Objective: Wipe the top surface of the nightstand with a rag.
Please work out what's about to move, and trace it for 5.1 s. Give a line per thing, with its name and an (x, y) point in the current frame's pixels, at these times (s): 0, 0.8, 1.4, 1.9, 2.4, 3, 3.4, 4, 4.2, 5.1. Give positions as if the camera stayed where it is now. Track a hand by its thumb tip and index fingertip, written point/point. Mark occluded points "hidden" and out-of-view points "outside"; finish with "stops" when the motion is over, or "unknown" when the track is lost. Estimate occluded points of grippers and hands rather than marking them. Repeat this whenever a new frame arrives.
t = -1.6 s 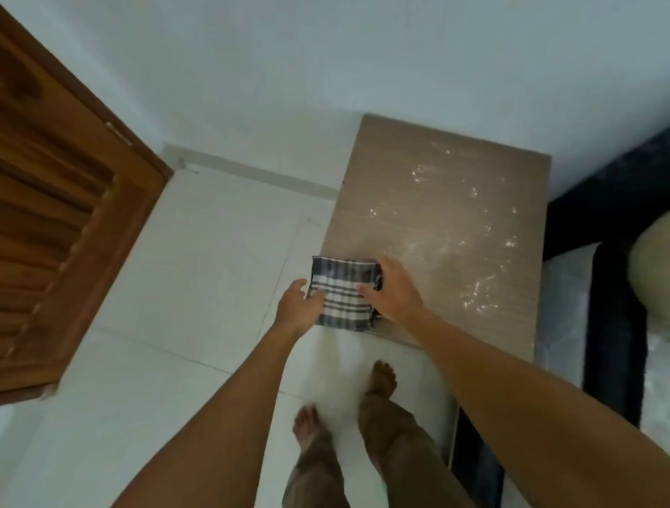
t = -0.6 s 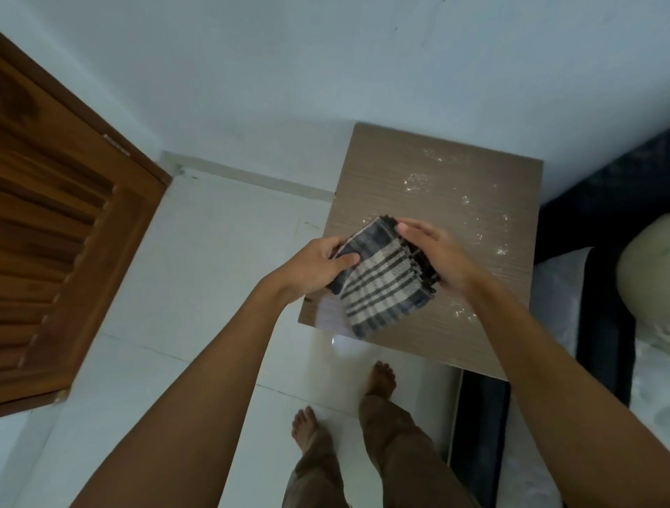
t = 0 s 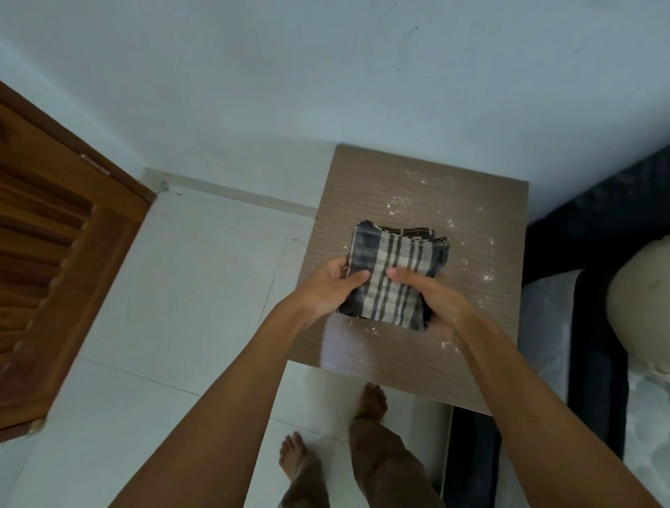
dark plaid rag: (394, 275) (349, 153) (351, 165) (319, 244) (332, 297) (408, 135) (388, 168) (383, 200) (375, 239) (462, 178)
left hand: (369, 272)/(376, 264) (308, 240)/(309, 243) (307, 248)/(309, 248) (306, 250)/(309, 251) (307, 245)/(306, 240) (353, 237)/(342, 203) (353, 241)/(344, 203) (341, 235)/(344, 202) (336, 231)/(346, 202) (386, 246)/(378, 202)
right hand: (389, 273)/(387, 265) (365, 150)/(362, 150) (345, 178)/(357, 152) (327, 258)/(313, 237) (336, 309)/(320, 300) (414, 146)/(412, 142) (402, 189)/(386, 161) (391, 222)/(379, 192) (382, 262)/(368, 230) (465, 180)/(462, 186)

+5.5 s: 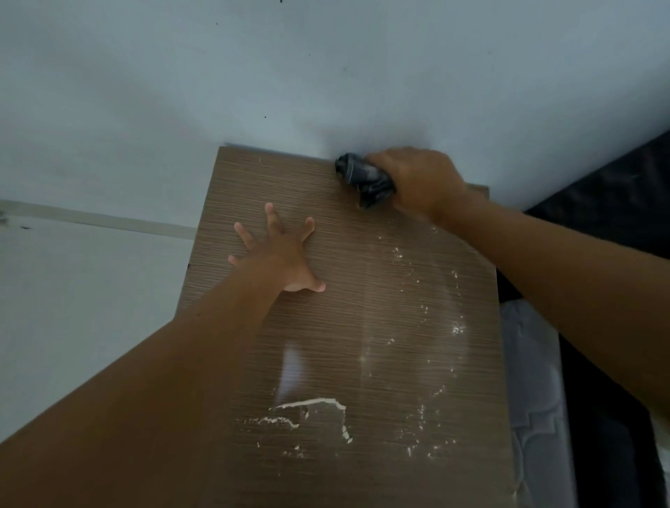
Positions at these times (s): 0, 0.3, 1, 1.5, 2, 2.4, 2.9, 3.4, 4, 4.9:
dark plaid rag: (366, 180) (369, 188) (362, 361) (452, 335) (484, 159) (433, 196) (430, 258) (410, 399) (521, 379) (376, 415)
left hand: (326, 286)/(310, 216) (326, 286)/(311, 216) (328, 279)/(309, 215) (349, 302)/(328, 228) (365, 294)/(346, 219) (365, 293)/(350, 219) (364, 295)/(348, 220) (366, 305)/(348, 229) (368, 315)/(350, 236) (314, 350)/(321, 279)
right hand: (384, 190)/(368, 160) (381, 214)/(362, 172) (378, 408)/(354, 344) (453, 333)/(435, 329) (496, 184)/(485, 163) (442, 223)/(431, 182) (435, 292)/(425, 241) (399, 438)/(403, 371) (515, 396)/(505, 396) (346, 448)/(384, 393)

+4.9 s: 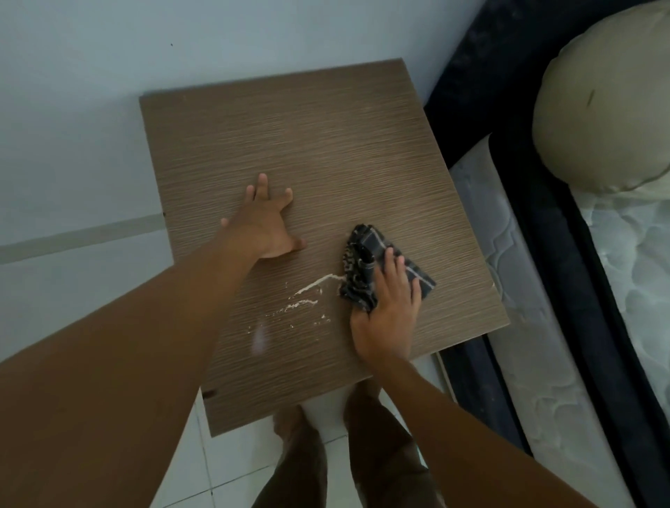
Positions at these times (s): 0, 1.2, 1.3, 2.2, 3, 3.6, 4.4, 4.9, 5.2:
dark plaid rag: (375, 268) (264, 230) (259, 261) (221, 245) (313, 423) (400, 335) (348, 345) (453, 399) (489, 322)
left hand: (306, 244)/(289, 187) (225, 302)/(208, 264) (222, 307)/(208, 271) (200, 368)/(209, 369) (197, 361)/(188, 356) (308, 352)/(250, 305) (308, 351)/(251, 303) (317, 366)/(265, 311) (325, 370)/(275, 315)
right hand: (360, 299)/(375, 252) (278, 252)/(254, 217) (275, 281)/(246, 251) (237, 252)/(225, 247) (334, 439)/(300, 430) (393, 335)/(397, 332) (360, 351)/(350, 343) (446, 412)/(449, 407) (496, 348)/(495, 331)

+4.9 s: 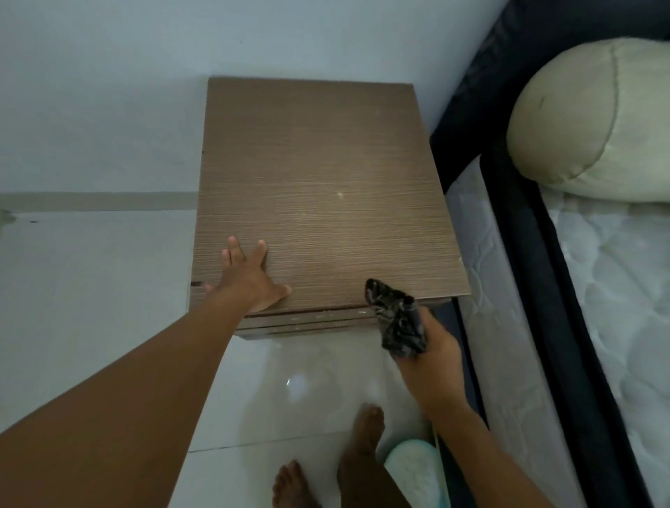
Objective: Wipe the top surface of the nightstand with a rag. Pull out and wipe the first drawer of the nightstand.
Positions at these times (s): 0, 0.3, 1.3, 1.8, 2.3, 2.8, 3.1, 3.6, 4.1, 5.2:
dark plaid rag: (397, 318) (447, 278) (462, 258) (492, 334) (457, 332) (436, 325) (428, 331) (426, 322) (418, 330) (226, 345)
top wood-grain drawer: (325, 316) (325, 316) (325, 316) (325, 316) (325, 316) (325, 316) (325, 316) (325, 297) (321, 309) (343, 313)
left hand: (291, 289)/(260, 238) (297, 295)/(267, 243) (317, 298)/(292, 255) (318, 297)/(300, 261) (324, 300)/(306, 267) (326, 301)/(304, 273) (283, 333)/(253, 315) (223, 314)/(212, 311) (221, 329)/(209, 324) (205, 349)/(215, 333)
right hand: (391, 334)/(391, 321) (450, 302)/(452, 288) (474, 276)/(473, 270) (497, 348)/(492, 340) (451, 337)/(463, 322) (438, 330)/(449, 319) (432, 339)/(438, 325) (430, 328)/(438, 314) (421, 339)/(421, 323) (229, 357)/(227, 329)

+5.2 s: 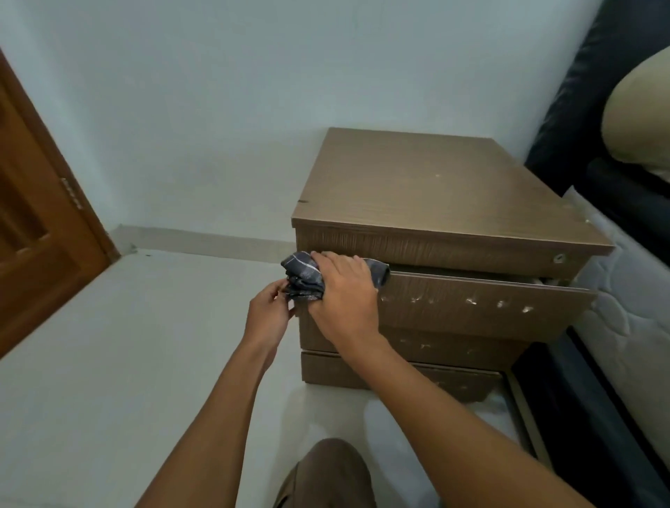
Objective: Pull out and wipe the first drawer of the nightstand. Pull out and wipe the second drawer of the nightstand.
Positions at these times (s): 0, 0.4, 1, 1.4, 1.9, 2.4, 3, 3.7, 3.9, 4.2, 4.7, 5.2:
dark plaid rag: (311, 275) (251, 256) (419, 271) (373, 255) (300, 237) (488, 309) (601, 315) (494, 299) (441, 295) (370, 288) (293, 294) (301, 325)
top wood-grain drawer: (434, 306) (437, 303) (432, 302) (433, 300) (429, 299) (422, 292) (425, 294) (424, 291) (428, 292) (429, 292) (425, 292) (420, 292)
left hand: (284, 291)/(297, 279) (278, 299)/(292, 296) (292, 279)/(295, 278) (291, 279)/(293, 275) (294, 276)/(296, 274) (298, 266)/(296, 266) (313, 249)/(298, 255) (312, 248)/(297, 257) (313, 248)/(299, 256) (315, 247)/(298, 255) (305, 246)/(296, 270) (299, 245)/(299, 257)
right hand: (309, 293)/(317, 255) (262, 272)/(254, 249) (424, 278)/(426, 243) (391, 261)/(384, 242) (312, 251)/(323, 235) (496, 301)/(494, 297) (593, 323)/(615, 316) (456, 307)/(517, 286) (408, 310)/(451, 279) (342, 317)/(378, 272) (282, 324)/(285, 275) (305, 331)/(298, 305)

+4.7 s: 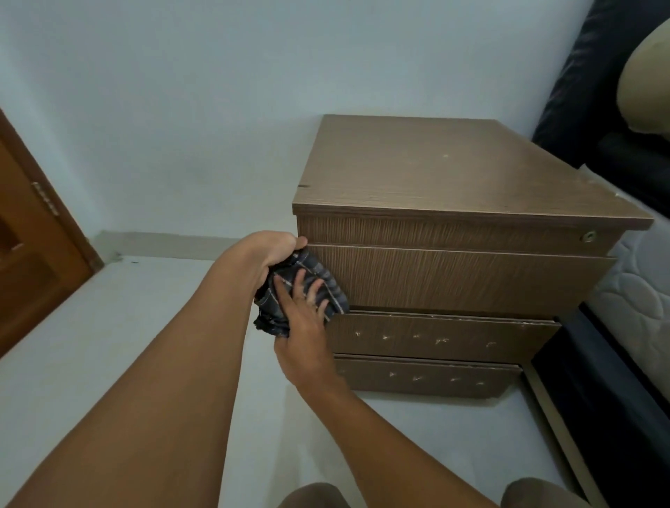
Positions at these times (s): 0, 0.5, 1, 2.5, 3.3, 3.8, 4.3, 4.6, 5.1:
dark plaid rag: (298, 292) (310, 327) (421, 345) (535, 339) (383, 344) (297, 331) (280, 317) (300, 297) (292, 322)
second wood-grain drawer: (427, 337) (427, 337) (428, 344) (431, 369) (440, 369) stops
left hand: (309, 239)/(299, 267) (302, 238)/(301, 251) (317, 302)/(306, 301) (314, 327)/(300, 323) (299, 342)/(301, 327) (288, 358)/(305, 339) (291, 358)/(307, 349) (291, 359)/(305, 342) (298, 358)/(306, 345)
right hand: (287, 327)/(288, 272) (315, 333)/(305, 305) (406, 332)/(405, 329) (535, 353)/(540, 352) (389, 357)/(385, 331) (301, 345)/(298, 328) (278, 313)/(272, 309) (306, 304)/(301, 295) (290, 323)/(285, 321)

